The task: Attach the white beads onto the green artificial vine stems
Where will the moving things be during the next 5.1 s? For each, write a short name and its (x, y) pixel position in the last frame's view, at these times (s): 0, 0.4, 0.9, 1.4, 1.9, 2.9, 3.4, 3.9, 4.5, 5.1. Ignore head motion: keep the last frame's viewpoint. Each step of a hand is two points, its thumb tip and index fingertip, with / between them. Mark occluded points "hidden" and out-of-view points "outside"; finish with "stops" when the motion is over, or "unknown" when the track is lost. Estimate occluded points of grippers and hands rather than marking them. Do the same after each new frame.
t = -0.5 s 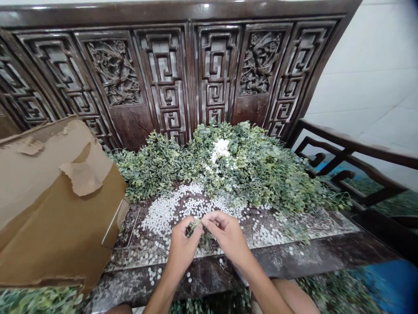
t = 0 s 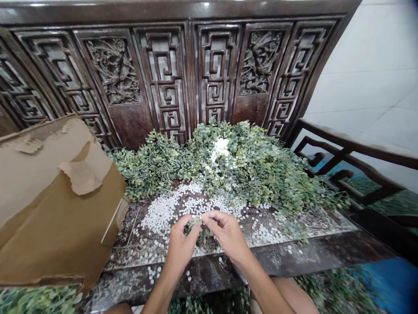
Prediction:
left hand: (199, 222)/(199, 231) (198, 222)/(198, 230) (198, 222)/(197, 230) (198, 221)/(196, 231) (191, 213)/(191, 219) (201, 218)/(196, 219) (201, 220)/(199, 220) (200, 219)/(198, 220) (202, 220)/(197, 223) (202, 221)/(197, 225)
right hand: (204, 216)/(200, 220) (205, 217)/(201, 222) (204, 219)/(199, 224) (202, 222)/(194, 223) (203, 224)/(201, 231) (205, 218)/(205, 220) (206, 217)/(201, 220) (206, 218)/(202, 223) stops

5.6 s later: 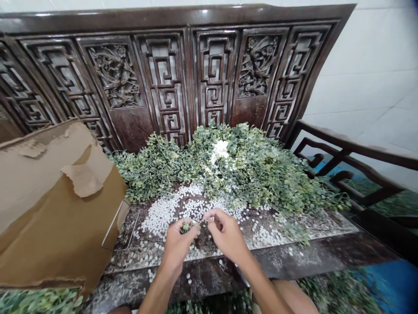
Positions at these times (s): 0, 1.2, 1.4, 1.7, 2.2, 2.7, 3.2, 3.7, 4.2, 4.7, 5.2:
green artificial vine sprig: (188, 228) (188, 229) (188, 230) (188, 230) (187, 230) (188, 229) (187, 230) (192, 235) (193, 237) (193, 238) (194, 233)
left hand: (199, 222)/(195, 227) (200, 226)/(198, 228) (199, 226)/(198, 228) (199, 226)/(197, 229) (199, 228)/(197, 232) (200, 226)/(197, 229) (200, 227)/(196, 230) (201, 229)/(198, 230) (200, 231)/(195, 233) (201, 232)/(197, 234) (203, 229)/(197, 227)
right hand: (211, 220)/(205, 219) (202, 224)/(198, 226) (202, 225)/(197, 225) (202, 224)/(199, 230) (202, 224)/(199, 231) (203, 223)/(198, 227) (202, 226)/(195, 230) (204, 227)/(198, 233) (205, 228)/(199, 236) (205, 230)/(200, 239) (206, 230)/(198, 232)

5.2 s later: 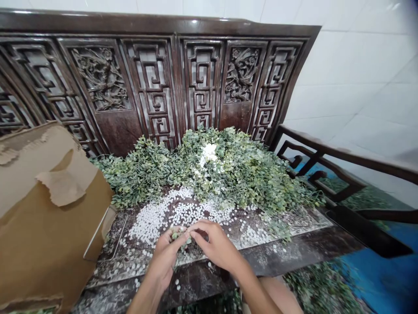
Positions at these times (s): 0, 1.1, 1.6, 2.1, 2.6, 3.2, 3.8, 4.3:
green artificial vine sprig: (180, 236) (177, 232) (164, 227) (163, 219) stops
green artificial vine sprig: hidden hidden hidden hidden (188, 236) (188, 239) (182, 242) (182, 243)
left hand: (191, 232)/(185, 231) (173, 222)/(178, 221) (175, 221)/(168, 217) (169, 218)/(157, 199) (188, 230)/(186, 221) (186, 223)/(187, 221) (186, 225)/(188, 229) (184, 227)/(186, 235)
right hand: (193, 232)/(186, 235) (187, 239)/(180, 240) (225, 209)/(224, 197) (217, 206)/(214, 203) (193, 221)/(191, 217) (189, 220)/(187, 220) (188, 221)/(186, 222) (188, 224)/(186, 227)

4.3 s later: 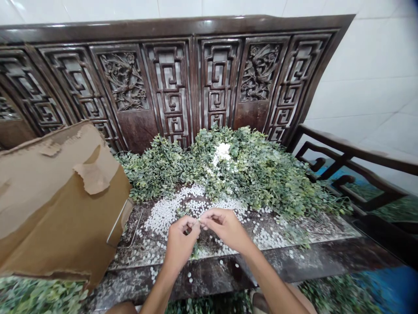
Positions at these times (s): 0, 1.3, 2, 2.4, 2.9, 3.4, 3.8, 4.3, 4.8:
green artificial vine sprig: (196, 237) (196, 237) (195, 238) (196, 237) (196, 237) (191, 232) (193, 235) (189, 226) (191, 226)
left hand: (198, 223)/(200, 231) (198, 222)/(200, 230) (197, 225)/(196, 234) (198, 222)/(200, 228) (199, 222)/(199, 231) (194, 221)/(192, 218) (196, 219)/(192, 213) (182, 219)/(179, 210) (200, 221)/(199, 224)
right hand: (202, 220)/(200, 223) (203, 223)/(200, 227) (204, 226)/(200, 231) (206, 222)/(201, 228) (204, 222)/(200, 227) (216, 239)/(214, 232) (216, 238)/(209, 241) (199, 235)/(193, 222) (203, 221)/(199, 224)

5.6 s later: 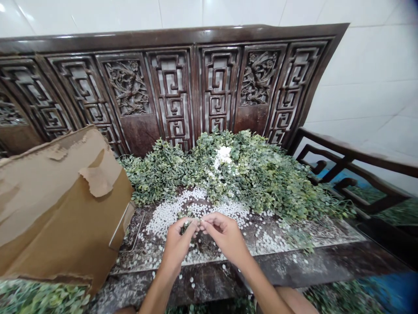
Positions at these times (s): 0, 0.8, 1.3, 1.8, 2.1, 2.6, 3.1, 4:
right hand: (202, 222)/(200, 222) (201, 223)/(198, 230) (201, 227)/(197, 232) (201, 227)/(194, 226) stops

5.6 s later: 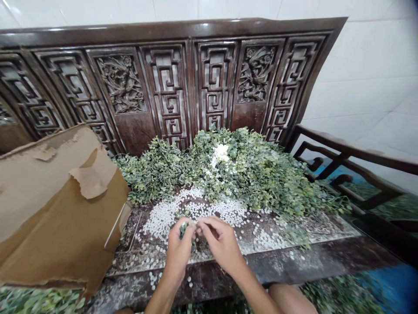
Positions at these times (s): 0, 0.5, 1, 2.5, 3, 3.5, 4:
green artificial vine sprig: (185, 230) (181, 227) (178, 223) (173, 231) (176, 229) stops
left hand: (193, 223)/(194, 232) (196, 226)/(182, 220) (193, 222)/(185, 219) (187, 229)/(184, 225) (189, 227)/(186, 227) stops
right hand: (205, 223)/(196, 220) (221, 220)/(217, 218) (212, 223)/(212, 216) (189, 227)/(186, 227) (191, 225)/(188, 225) stops

